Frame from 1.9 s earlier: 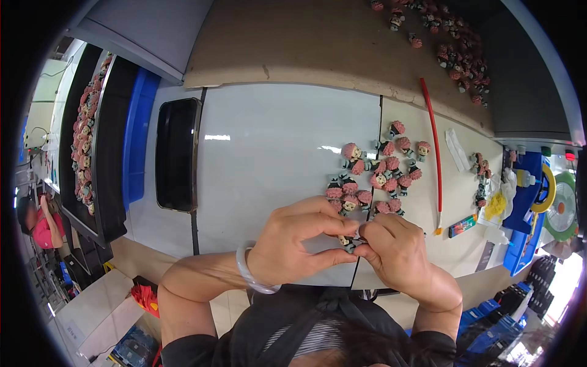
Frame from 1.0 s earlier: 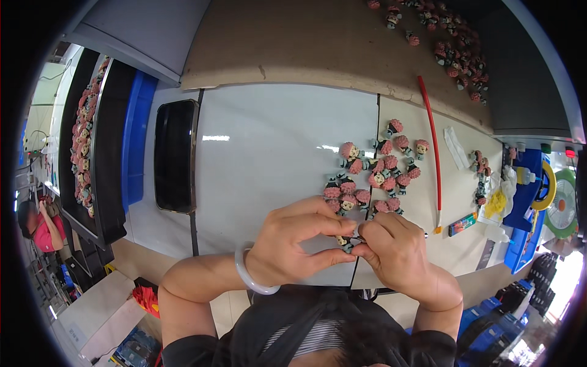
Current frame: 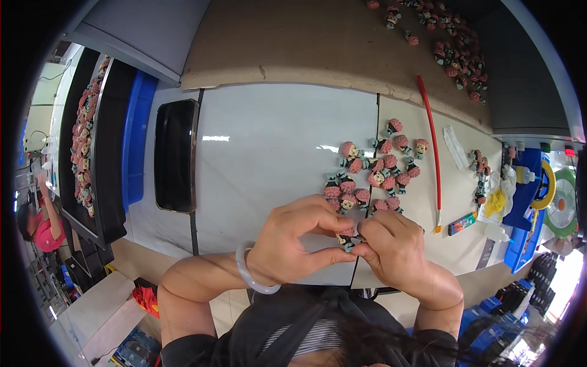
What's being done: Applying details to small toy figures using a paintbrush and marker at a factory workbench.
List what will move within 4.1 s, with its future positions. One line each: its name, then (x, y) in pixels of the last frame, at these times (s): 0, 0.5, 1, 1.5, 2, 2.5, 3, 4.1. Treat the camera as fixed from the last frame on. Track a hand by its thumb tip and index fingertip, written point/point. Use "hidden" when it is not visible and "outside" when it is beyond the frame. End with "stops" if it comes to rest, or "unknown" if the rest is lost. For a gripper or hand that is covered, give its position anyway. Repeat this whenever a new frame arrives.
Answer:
pink-haired toy figure: (349, 240) (344, 230) (336, 241) (335, 231) (347, 234) (348, 240) (351, 268) hidden
black pen-shaped tool: (390, 235) (411, 234) (535, 232) (537, 240) (542, 262) (381, 236) (391, 272) (530, 219)
left hand: (344, 259)/(349, 224) (344, 254)/(349, 221) (335, 258)/(342, 227) (333, 244)/(341, 214) (345, 253)/(355, 223) (345, 247)/(352, 224) (346, 277)/(357, 216) outside
right hand: (348, 248)/(366, 236) (366, 240)/(385, 228) (532, 227)/(533, 225) (532, 230)/(534, 227) (534, 255)/(548, 245) (355, 242)/(367, 201) (358, 268)/(349, 261) (520, 205)/(528, 193)

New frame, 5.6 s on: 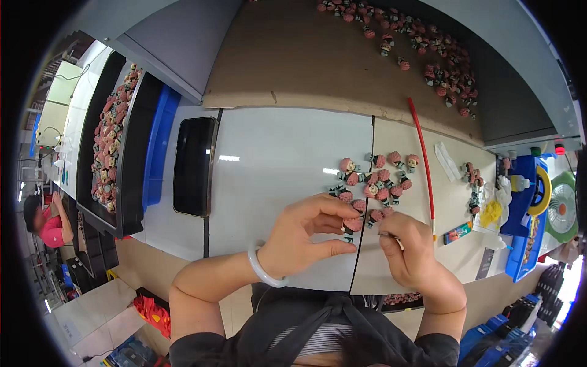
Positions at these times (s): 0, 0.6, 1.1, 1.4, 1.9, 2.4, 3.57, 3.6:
red paintbrush: (427, 165) (427, 165) (427, 165) (427, 165) (427, 165) (427, 165) (435, 166) (442, 167)
black pen-shaped tool: (393, 237) (372, 237) (369, 238) (373, 239) (369, 237) (373, 237) (439, 193) (443, 198)
right hand: (380, 236)/(385, 225) (362, 241)/(366, 231) (360, 245)/(364, 239) (367, 240)/(370, 236) (365, 241)/(368, 237) (364, 242)/(370, 235) (437, 197)/(444, 195) (439, 200)/(446, 199)

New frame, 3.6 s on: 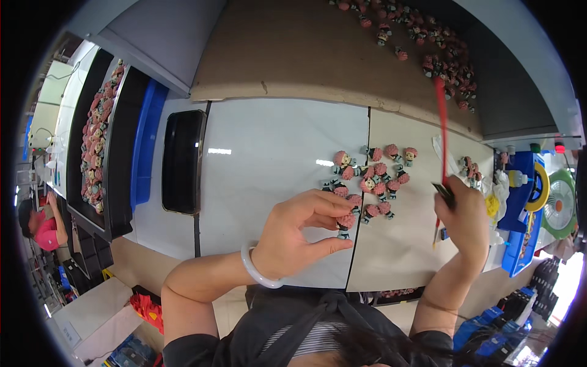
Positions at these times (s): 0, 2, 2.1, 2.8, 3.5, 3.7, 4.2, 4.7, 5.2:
pink-haired toy figure: (345, 224) (352, 238) stops
red paintbrush: (444, 162) (406, 149) stops
black pen-shaped tool: (445, 195) (371, 239) (370, 239) (369, 241) (368, 240) (367, 239) (369, 240) stops
left hand: (343, 245)/(343, 213) (349, 262)/(357, 223) (349, 262)/(356, 223) (348, 263)/(353, 224) stops
right hand: (440, 197)/(447, 195) (362, 243)/(369, 235) (361, 243)/(368, 236) (364, 243)/(371, 241) (366, 243)/(370, 239) (362, 243)/(368, 241) (363, 240)/(371, 238) stops

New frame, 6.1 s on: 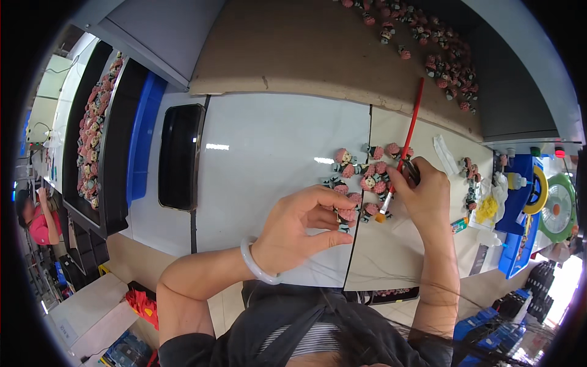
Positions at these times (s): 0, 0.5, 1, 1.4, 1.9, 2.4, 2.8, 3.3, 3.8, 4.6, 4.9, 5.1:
pink-haired toy figure: (347, 218) (345, 220) (348, 217) (346, 224) (108, 166) hidden hidden hidden hidden hidden hidden hidden
pink-haired toy figure: (341, 158) (341, 158) (341, 158) (341, 158) (341, 158) (341, 158) (356, 194) (359, 231) (353, 227) (358, 235) stops
red paintbrush: (405, 151) (452, 245) (473, 257) (479, 174) (427, 154) stops
black pen-shaped tool: (410, 172) (439, 244) (451, 254) (446, 208) (439, 183) (427, 184) (413, 216) (393, 236) (392, 231) (378, 240) (372, 240) (373, 241)
left hand: (340, 242)/(347, 204) (343, 241)/(346, 212) (341, 241)/(343, 211) (339, 244)/(339, 216) (127, 164)/(99, 132) (309, 146)/(326, 134) (349, 205)/(355, 193) (352, 231)/(357, 217) (346, 242)/(356, 209) (347, 260)/(358, 219) (347, 257)/(358, 219) (349, 259)/(363, 223)
right hand: (398, 171)/(410, 175) (420, 240)/(433, 227) (409, 259)/(424, 258) (440, 203)/(447, 197) (431, 185)/(441, 176) (414, 188)/(427, 178) (391, 220)/(395, 200) (353, 253)/(357, 217) (377, 233)/(385, 221) (352, 253)/(378, 238) (351, 252)/(370, 234) (353, 254)/(364, 237)

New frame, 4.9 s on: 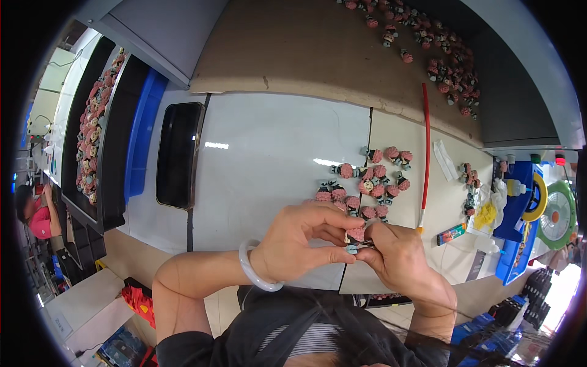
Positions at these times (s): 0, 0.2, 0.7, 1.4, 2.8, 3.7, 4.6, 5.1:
black pen-shaped tool: (372, 245) (373, 246) (379, 245) (441, 255) (427, 276) (433, 261) (436, 253) (431, 263)
right hand: (350, 256)/(370, 239) (353, 258)/(365, 242) (353, 260)/(365, 241) (428, 227)/(419, 208) (360, 272)/(373, 250) (376, 270)/(390, 244) (377, 260)/(389, 239) (368, 267)/(382, 250)

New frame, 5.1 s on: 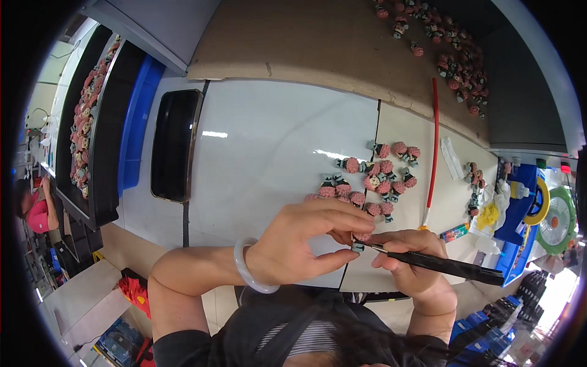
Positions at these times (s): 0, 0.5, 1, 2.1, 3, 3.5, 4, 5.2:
pink-haired toy figure: (360, 240) (350, 217) (357, 225) (354, 226) (352, 232) (352, 236) (351, 231) (354, 240)
red paintbrush: (436, 155) (436, 155) (436, 155) (436, 155) (479, 259) (460, 219) (439, 146) (439, 146)
black pen-shaped tool: (437, 264) (403, 231) (381, 223) (399, 226) (466, 259) (458, 232) (382, 233) (391, 242)
left hand: (350, 254)/(370, 228) (348, 241)/(365, 201) (350, 217)/(362, 206) (355, 244)/(360, 213) (353, 248)/(356, 215) (350, 249)/(352, 217) (350, 251)/(356, 214) (351, 255)/(355, 232)
right hand: (371, 266)/(387, 249) (418, 223)/(412, 201) (380, 226)/(381, 216) (368, 241)/(373, 216) (468, 249)/(470, 244) (443, 201)/(445, 204) (377, 234)/(380, 227) (359, 250)/(381, 242)

